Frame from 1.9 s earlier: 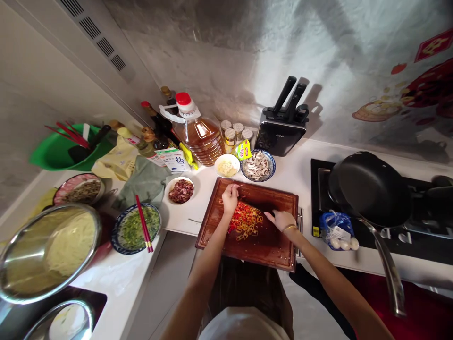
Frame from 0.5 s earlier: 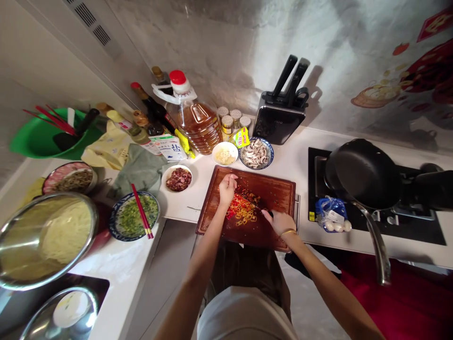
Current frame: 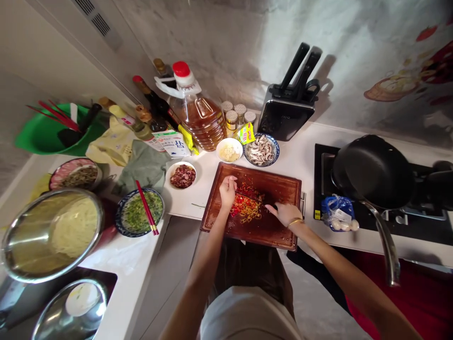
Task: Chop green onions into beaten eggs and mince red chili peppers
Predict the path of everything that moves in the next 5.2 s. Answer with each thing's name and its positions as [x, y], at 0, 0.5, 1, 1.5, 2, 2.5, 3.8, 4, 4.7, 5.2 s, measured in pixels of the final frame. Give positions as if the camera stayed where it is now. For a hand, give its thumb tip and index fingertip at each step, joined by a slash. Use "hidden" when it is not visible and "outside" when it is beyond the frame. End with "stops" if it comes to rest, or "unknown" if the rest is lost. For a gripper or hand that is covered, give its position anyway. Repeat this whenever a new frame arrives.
black-handled kitchen knife: [256, 199] [250, 204] [246, 210] [247, 209] [244, 204] [245, 202] [247, 208] [248, 210] [253, 218] [255, 221]
left hand: [232, 177]/[236, 180] [224, 189]/[228, 192] [215, 196]/[220, 197] [219, 195]/[224, 197] [217, 191]/[222, 193] [217, 187]/[223, 190] [215, 205]/[220, 206] [216, 205]/[221, 205] [223, 207]/[227, 208] [225, 209]/[229, 211]
right hand: [267, 206]/[276, 211] [262, 211]/[271, 213] [257, 216]/[268, 217] [260, 214]/[269, 214] [257, 213]/[268, 213] [259, 206]/[271, 209] [258, 210]/[270, 208] [259, 213]/[270, 212] [266, 223]/[276, 223] [267, 227]/[277, 229]

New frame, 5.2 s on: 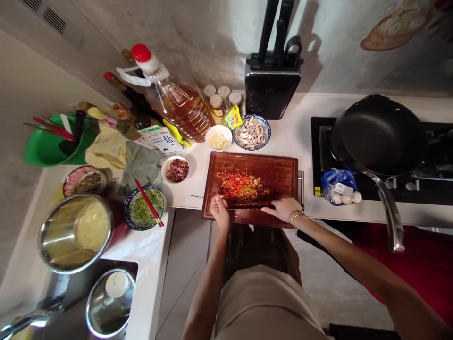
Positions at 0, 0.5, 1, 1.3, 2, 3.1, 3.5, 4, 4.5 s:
black-handled kitchen knife: [251, 205] [245, 194] [237, 193] [236, 193] [236, 195] [241, 184] [241, 189] [246, 186] [244, 191]
left hand: [218, 197]/[224, 199] [211, 191]/[217, 192] [206, 183]/[211, 185] [202, 186]/[210, 187] [205, 180]/[212, 183] [211, 176]/[216, 179] [211, 173]/[216, 177] [217, 177]/[222, 180] [215, 174]/[221, 177]
right hand: [263, 209]/[275, 211] [257, 200]/[270, 200] [248, 195]/[261, 196] [249, 199]/[262, 200] [248, 202]/[262, 207] [252, 191]/[265, 194] [254, 189]/[266, 191] [257, 192]/[269, 193] [257, 199]/[268, 201]

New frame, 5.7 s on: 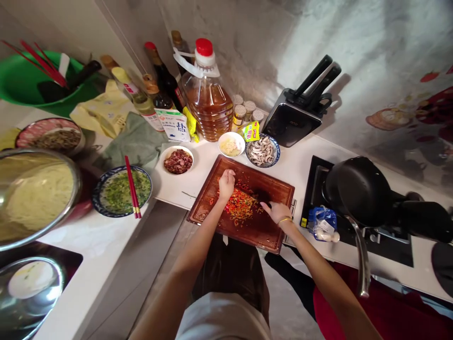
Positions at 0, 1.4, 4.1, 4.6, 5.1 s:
black-handled kitchen knife: [251, 194] [249, 205] [246, 201] [245, 206] [240, 210]
left hand: [232, 169]/[235, 174] [228, 181]/[228, 187] [231, 169]/[233, 174] [227, 178]/[230, 182] [222, 183]/[223, 188]
right hand: [262, 201]/[270, 207] [257, 214]/[262, 221] [255, 213]/[261, 220] [251, 216]/[258, 220] [247, 221]/[255, 225]

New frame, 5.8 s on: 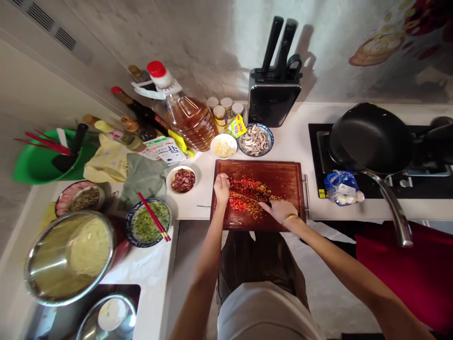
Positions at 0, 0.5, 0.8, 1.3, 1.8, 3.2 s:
black-handled kitchen knife: [251, 195] [252, 196] [248, 209] [251, 198] [252, 198] [256, 197]
left hand: [223, 175]/[227, 179] [227, 177]/[231, 181] [216, 195]/[222, 198] [221, 182]/[227, 184] [223, 183]/[227, 186] [229, 183]/[232, 187]
right hand: [261, 203]/[272, 208] [264, 204]/[274, 207] [261, 215]/[273, 217] [267, 204]/[278, 205] stops

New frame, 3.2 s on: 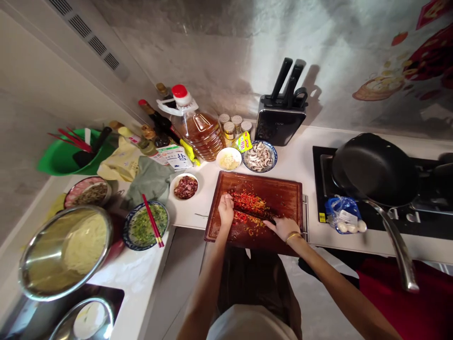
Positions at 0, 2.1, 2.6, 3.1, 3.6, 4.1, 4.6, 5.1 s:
black-handled kitchen knife: [254, 213] [257, 208] [249, 211] [253, 219] [256, 215] [250, 220] [248, 225] [254, 210]
left hand: [229, 196]/[232, 201] [233, 186]/[236, 189] [220, 193]/[225, 193] [224, 198]/[229, 198] [228, 191]/[233, 191] [221, 201]/[226, 202] [218, 207]/[223, 207] [224, 193]/[230, 194]
right hand: [265, 222]/[275, 225] [268, 215]/[278, 220] [259, 218]/[271, 222] [264, 227]/[275, 230] [265, 220]/[276, 226] [261, 229]/[272, 233] [259, 236]/[269, 238] [265, 217]/[277, 220]

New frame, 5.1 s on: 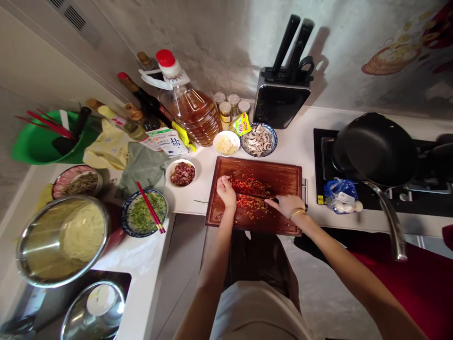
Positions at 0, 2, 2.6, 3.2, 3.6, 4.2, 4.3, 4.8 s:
black-handled kitchen knife: [255, 195] [250, 198] [255, 187] [253, 190] [254, 182] [257, 187] [256, 187] [256, 180]
left hand: [224, 179]/[229, 179] [219, 184]/[225, 185] [226, 174]/[231, 174] [223, 181]/[227, 181] [224, 173]/[229, 173] [229, 174]/[233, 176] [227, 171]/[231, 172] [228, 164]/[232, 166]
right hand: [266, 201]/[277, 204] [262, 204]/[272, 206] [265, 191]/[275, 193] [263, 195]/[273, 195] [266, 187]/[276, 190] [268, 195]/[277, 199] [268, 191]/[277, 194] [265, 185]/[274, 190]

